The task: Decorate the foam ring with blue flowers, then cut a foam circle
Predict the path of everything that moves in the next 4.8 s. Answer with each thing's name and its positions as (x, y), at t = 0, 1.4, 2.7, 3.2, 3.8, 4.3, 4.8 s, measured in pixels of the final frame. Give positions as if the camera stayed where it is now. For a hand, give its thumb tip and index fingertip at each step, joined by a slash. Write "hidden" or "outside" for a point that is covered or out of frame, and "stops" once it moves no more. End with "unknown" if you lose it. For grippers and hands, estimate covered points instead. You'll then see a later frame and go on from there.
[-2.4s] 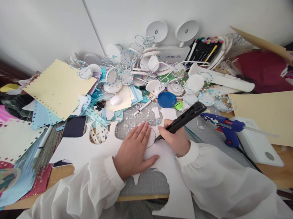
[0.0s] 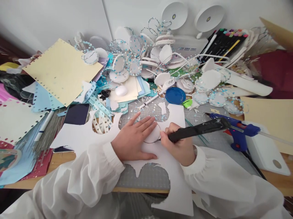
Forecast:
black utility knife: (195, 130) (200, 110) (186, 127) (189, 149) (193, 133) (184, 152) (184, 139)
left hand: (158, 160)/(159, 124) (158, 160)/(159, 124) (147, 159)/(150, 120) (147, 159)/(149, 120) (147, 161)/(149, 120) stops
right hand: (160, 135)/(173, 143) (170, 119)/(179, 129) (153, 130)/(168, 142) (147, 140)/(164, 149) (159, 135)/(156, 137) (147, 143)/(148, 146) (150, 139)/(152, 141)

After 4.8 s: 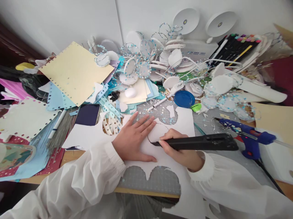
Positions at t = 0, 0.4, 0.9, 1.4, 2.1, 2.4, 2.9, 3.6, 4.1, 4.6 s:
black utility knife: (197, 143) (202, 128) (208, 127) (204, 132) (207, 148) (208, 157) (220, 155) (244, 152) (249, 130) (223, 126)
white foam board with cutouts: (145, 149) (145, 149) (145, 149) (145, 149) (141, 149) (142, 151) (142, 164) (142, 166) (146, 164) (141, 160)
white foam circle: (158, 134) (158, 134) (158, 134) (158, 134) (156, 135) (159, 136) (163, 142) (169, 152) (169, 152) (162, 148)
left hand: (157, 164)/(158, 123) (157, 157)/(151, 117) (147, 138)/(138, 144) (156, 137)/(143, 136) (152, 137)/(141, 140) (154, 138)/(142, 140) (154, 146)/(144, 156) (162, 152)/(146, 155) (165, 153)/(147, 154) (156, 147)/(140, 149)
right hand: (161, 141)/(162, 144) (176, 125)/(175, 133) (183, 121)/(189, 128) (181, 120)/(186, 112) (180, 129)/(186, 122) (170, 138)/(174, 135) unknown

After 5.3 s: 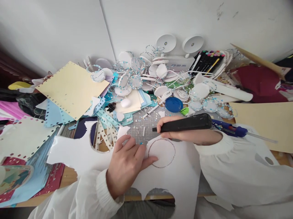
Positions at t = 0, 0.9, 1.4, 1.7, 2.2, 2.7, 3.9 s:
black utility knife: (185, 124) (172, 124) (178, 128) (178, 132) (170, 127) (179, 128) (200, 146)
white foam board with cutouts: (142, 167) (144, 168) (141, 166) (140, 163) (140, 160) (137, 160) (143, 156)
white foam circle: (162, 153) (165, 155) (160, 153) (158, 149) (155, 147) (152, 144) (145, 138)
left hand: (156, 154)/(143, 156) (160, 158)/(145, 156) (155, 155)/(140, 154) (153, 151)/(138, 151) (152, 149)/(137, 150) (147, 146)/(135, 148) (164, 132)/(152, 130)
right hand: (161, 135)/(160, 134) (152, 141)/(151, 138) (157, 137)/(154, 129) (154, 133)/(154, 126) (156, 120)/(156, 116) (162, 118)/(163, 108) (178, 129)/(181, 122)

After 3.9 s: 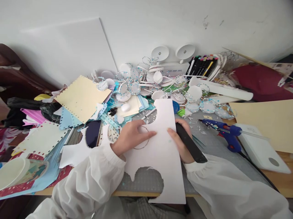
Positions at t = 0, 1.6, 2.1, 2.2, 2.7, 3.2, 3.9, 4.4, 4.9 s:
black utility knife: (190, 144) (192, 139) (209, 138) (209, 144) (185, 130) (185, 128) (193, 128) (184, 136) (184, 140)
left hand: (156, 131)/(146, 130) (152, 134)/(150, 133) (142, 133)/(141, 133) (143, 133)/(142, 133) (146, 138)/(144, 137) stops
right hand: (169, 128)/(173, 122) (169, 128)/(173, 123) (192, 120)/(200, 114) (188, 123)/(196, 113) (164, 129)/(164, 124) (167, 122)/(166, 123) (170, 122)/(170, 127) (160, 131)/(160, 134) (160, 133)/(166, 140)

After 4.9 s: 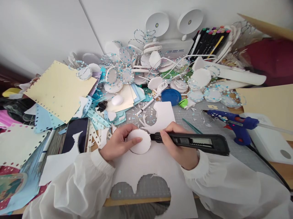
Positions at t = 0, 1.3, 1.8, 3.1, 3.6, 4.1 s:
black utility knife: (191, 141) (193, 141) (177, 147) (189, 138) outside (231, 175)
white foam board with cutouts: (134, 161) (131, 163) (131, 158) (129, 158) (97, 149) (32, 58)
white foam circle: (139, 142) (138, 142) (146, 139) (163, 123) (275, 143) (199, 144)
left hand: (144, 138)/(140, 136) (143, 137)/(140, 134) (149, 152)/(136, 123) (132, 183)/(129, 141) (97, 162)/(99, 133) (41, 76)/(13, 53)
right hand: (161, 133)/(167, 140) (169, 123)/(168, 111) (153, 138)/(155, 128) (167, 126)/(175, 115) (292, 154)/outside (199, 151)/(215, 141)

